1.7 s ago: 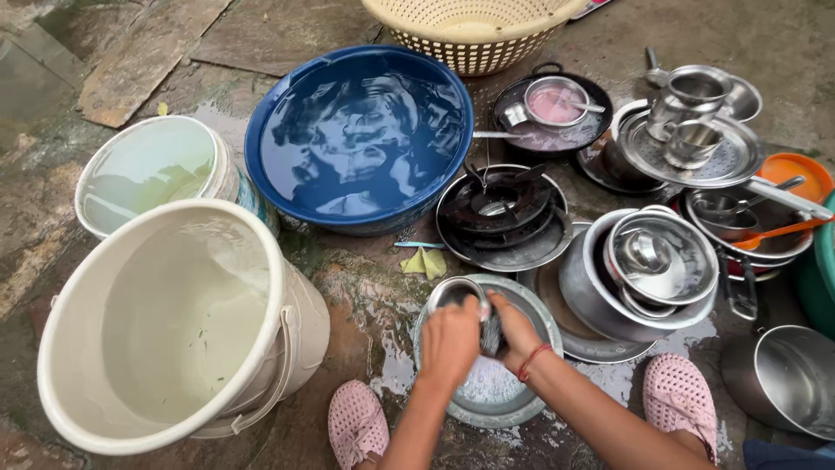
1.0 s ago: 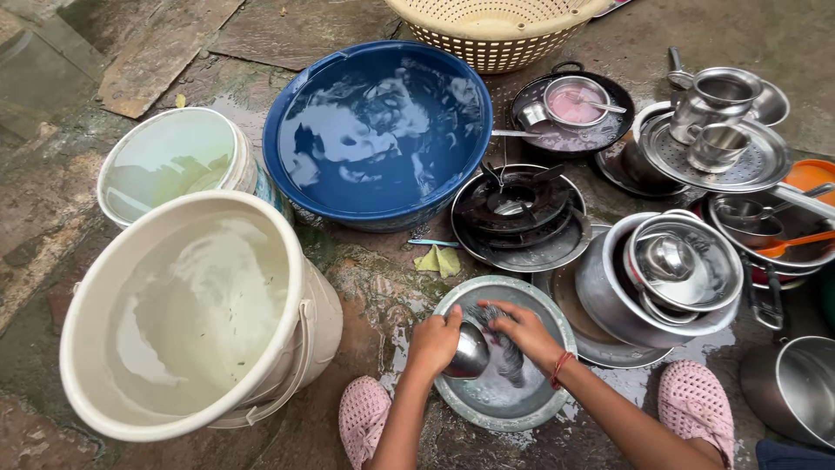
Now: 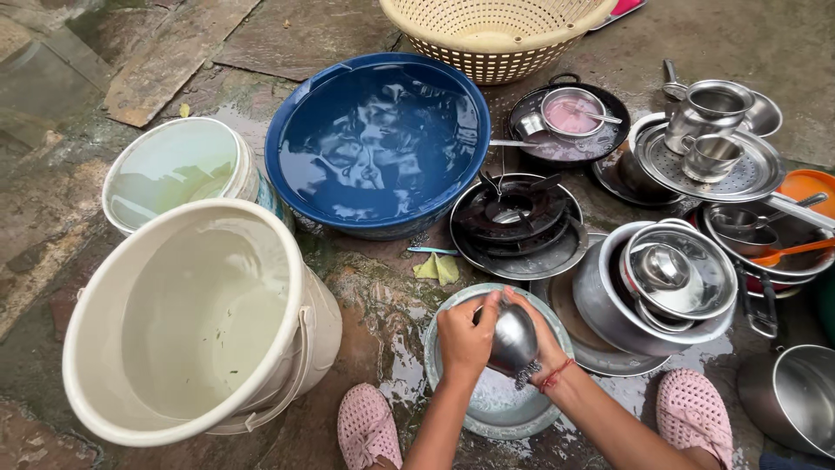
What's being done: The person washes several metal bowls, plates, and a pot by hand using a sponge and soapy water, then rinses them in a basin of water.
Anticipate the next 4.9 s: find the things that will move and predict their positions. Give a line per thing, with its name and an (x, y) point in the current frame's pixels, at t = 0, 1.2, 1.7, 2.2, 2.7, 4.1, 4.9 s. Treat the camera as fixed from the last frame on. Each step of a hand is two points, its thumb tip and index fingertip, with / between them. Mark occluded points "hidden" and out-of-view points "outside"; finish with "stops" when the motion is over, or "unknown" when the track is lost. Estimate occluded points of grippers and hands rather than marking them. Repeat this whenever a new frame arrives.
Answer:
small rounded steel tumbler: (511, 336) (456, 283) (468, 347) (479, 346) (474, 356) (494, 329) (484, 324)
dark scrubbing pad: (524, 372) hidden (521, 326) (514, 337) (496, 331) (503, 372) (489, 376)
left hand: (493, 295)/(491, 304) (437, 290)/(438, 279) (449, 322)/(464, 320) (477, 316)/(467, 321) (477, 324)/(475, 325) (507, 319)/(496, 303) (498, 318)/(489, 300)
right hand: (510, 292)/(495, 303) (491, 359)/(485, 333) (515, 316)/(511, 308) (511, 329)/(505, 325) (497, 374)/(486, 354) (491, 335)/(493, 337) (482, 326)/(479, 336)

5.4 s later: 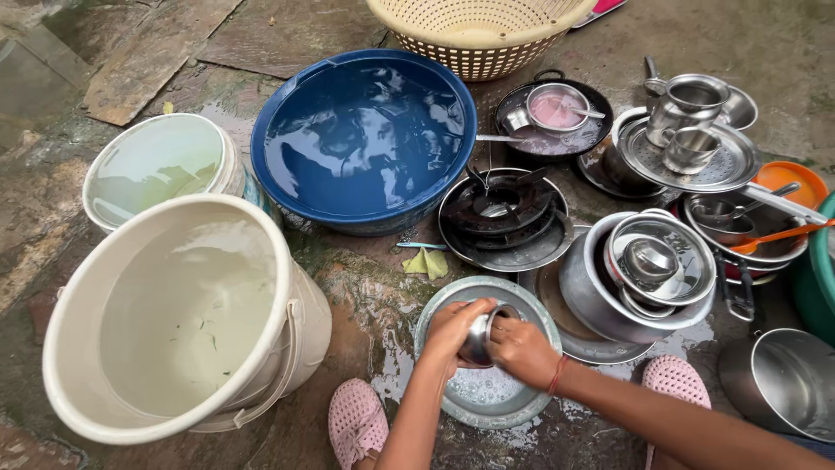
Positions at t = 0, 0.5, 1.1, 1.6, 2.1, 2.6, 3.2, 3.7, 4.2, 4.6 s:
small rounded steel tumbler: (483, 333) (477, 326) (465, 329) (482, 312) (392, 164) (367, 173) stops
small steel cup with handle: (648, 260) (648, 260) (648, 260) (648, 260) (648, 260) (651, 258) (711, 223) (471, 299) (447, 314) (462, 315)
dark scrubbing pad: hidden hidden (492, 317) (489, 328) (486, 337) (508, 353) (508, 353) (508, 353) (487, 330) (487, 306)
left hand: (491, 303)/(480, 305) (487, 305)/(475, 298) (474, 307)/(460, 300) (498, 318)/(472, 290) (372, 173)/(369, 188) (409, 230)/(408, 232) (468, 269)/(469, 266) (427, 279)/(463, 263) (443, 299)/(436, 293) (455, 288)/(456, 297)
right hand: (496, 352)/(495, 347) (493, 347)/(489, 336) (470, 380)/(467, 348) (478, 342)/(482, 331) (487, 339)/(496, 318) (635, 261)/(662, 242) (681, 230)/(725, 192) (507, 268)/(490, 265) (496, 344)/(490, 322) (481, 313)/(475, 313)

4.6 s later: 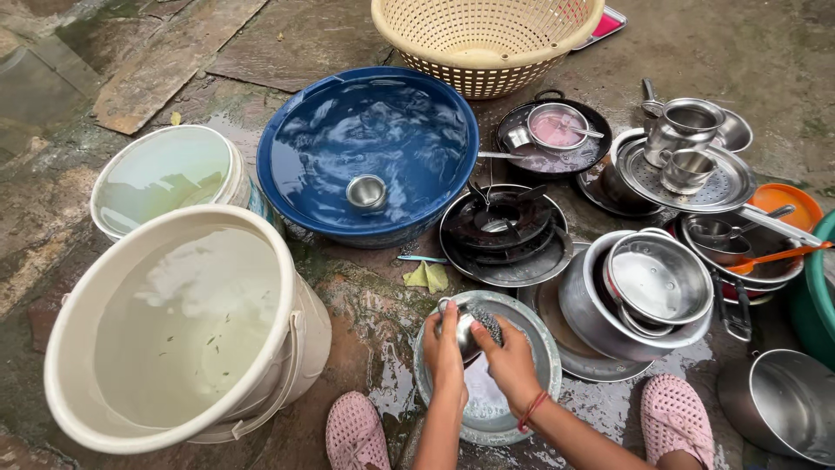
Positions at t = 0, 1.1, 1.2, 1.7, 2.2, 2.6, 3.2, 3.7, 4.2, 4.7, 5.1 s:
small steel cup with handle: (462, 334) (456, 357) (453, 359) (457, 365) (462, 338) (493, 353) (486, 345) (501, 364) (505, 361) (483, 334) (460, 347)
dark scrubbing pad: (487, 325) (495, 342) (490, 355) (488, 338) (507, 351) (525, 362) (511, 383) (518, 398) (534, 385) (502, 367) (476, 319)
left hand: (455, 306)/(456, 314) (449, 329)/(448, 335) (440, 334)/(444, 343) (449, 348)/(455, 354) (444, 318)/(462, 347) (464, 311)/(475, 354) (501, 335)/(491, 356) (478, 328)/(487, 363) (485, 326)/(487, 360) (464, 312)/(473, 336) (459, 330)/(473, 329)
right hand: (480, 331)/(475, 331) (518, 318)/(504, 330) (503, 327)/(495, 335) (489, 351)/(482, 334) (458, 371)/(459, 344) (488, 315)/(479, 324) (501, 324)/(496, 335) (498, 335)/(491, 347) (505, 327)/(497, 343) (500, 327)/(482, 329) (463, 354)/(466, 349)

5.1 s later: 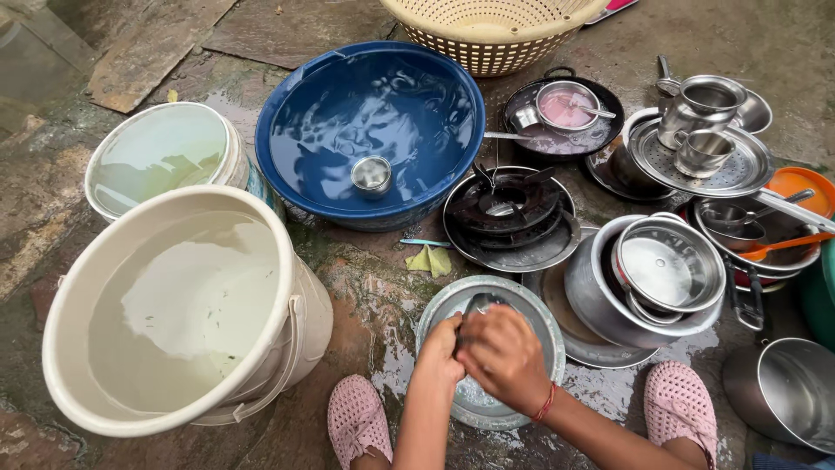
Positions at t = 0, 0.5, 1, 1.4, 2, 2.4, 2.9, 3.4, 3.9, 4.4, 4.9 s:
small steel cup with handle: (463, 334) (469, 338) (422, 251) (425, 153) (417, 116) stops
dark scrubbing pad: (480, 305) (479, 353) (494, 363) (494, 363) (494, 363) (494, 363) (494, 363) (494, 363) (494, 363) (494, 363) (495, 303)
red-banded steel pot with two handles: (668, 266) (668, 266) (668, 266) (668, 266) (661, 275) (697, 272) outside outside (824, 184) (438, 299) (441, 306)
left hand: (461, 317)/(476, 316) (458, 328)/(469, 330) (411, 240)/(415, 246) (426, 173)/(424, 167) (452, 276)/(455, 266) (457, 292)/(463, 281) (454, 296)/(460, 286) (445, 295)/(453, 285) (467, 284)/(474, 276) (415, 314)/(390, 272) (423, 305)/(420, 264)
right hand: (467, 341)/(469, 337) (480, 306)/(481, 332) (491, 310)/(490, 310) (527, 274)/(519, 275) (701, 292)/(723, 277) (741, 288)/(762, 277) outside outside outside (504, 307)/(506, 309) (504, 311)/(496, 292)

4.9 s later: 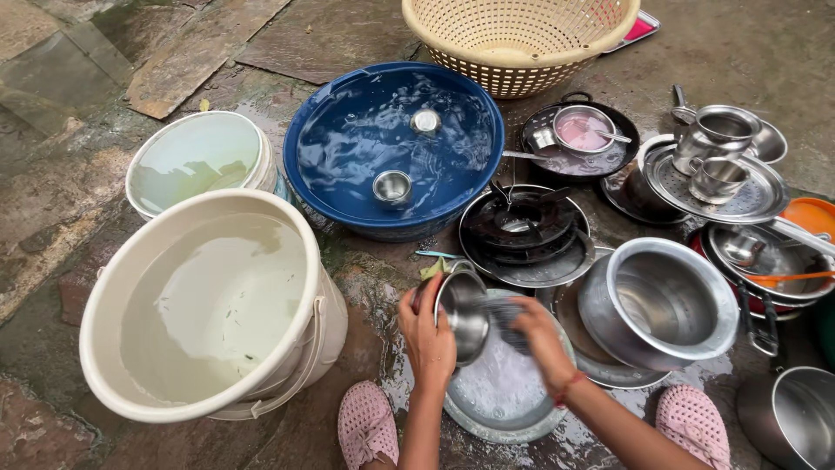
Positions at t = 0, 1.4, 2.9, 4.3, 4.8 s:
dark scrubbing pad: (506, 317) (499, 324) (468, 337) (494, 401) (507, 365)
red-banded steel pot with two handles: (458, 316) (498, 325) (479, 307) (494, 362) (492, 346)
left hand: (438, 315)/(436, 275) (485, 282)/(507, 261) (441, 304)/(441, 265) (464, 337)/(469, 312) (441, 324)/(459, 340)
right hand: (516, 325)/(508, 306) (536, 343)/(516, 334) (497, 352)/(469, 324) (502, 418)/(489, 394) (532, 371)/(514, 355)

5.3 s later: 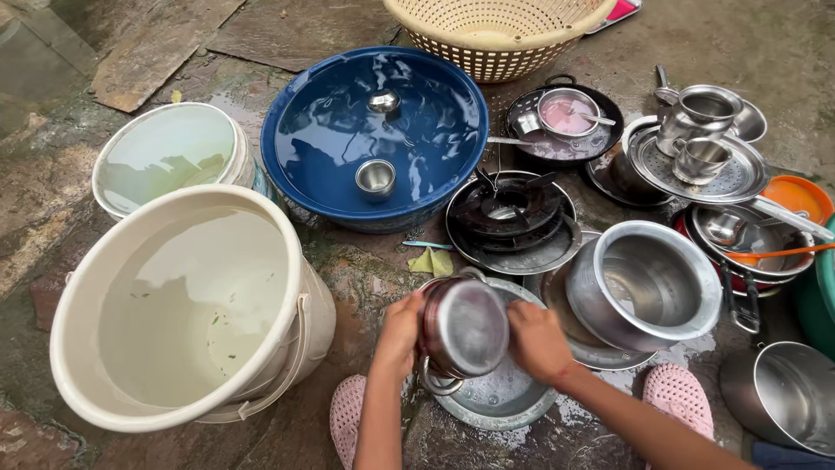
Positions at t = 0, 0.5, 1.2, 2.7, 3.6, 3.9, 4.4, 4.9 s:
dark scrubbing pad: (509, 320) (519, 289) (477, 296) (487, 329) (453, 312) (498, 256) (458, 306) (513, 268)
red-banded steel pot with two handles: (463, 328) (474, 336) (480, 328) (481, 314) (475, 315) (487, 319) (475, 317) (473, 311)
left hand: (416, 294)/(440, 306) (449, 276)/(460, 313) (447, 289)/(474, 326) (426, 312)/(451, 303) (414, 297)/(444, 301) (425, 299)/(456, 304) (425, 294)/(453, 295) (413, 297)/(446, 300)
right hand: (503, 333)/(509, 319) (516, 284)/(512, 281) (480, 318)/(486, 306) (482, 358)/(471, 340) (467, 337)/(454, 312) (499, 276)/(486, 254) (457, 316)/(450, 308) (509, 284)/(502, 264)

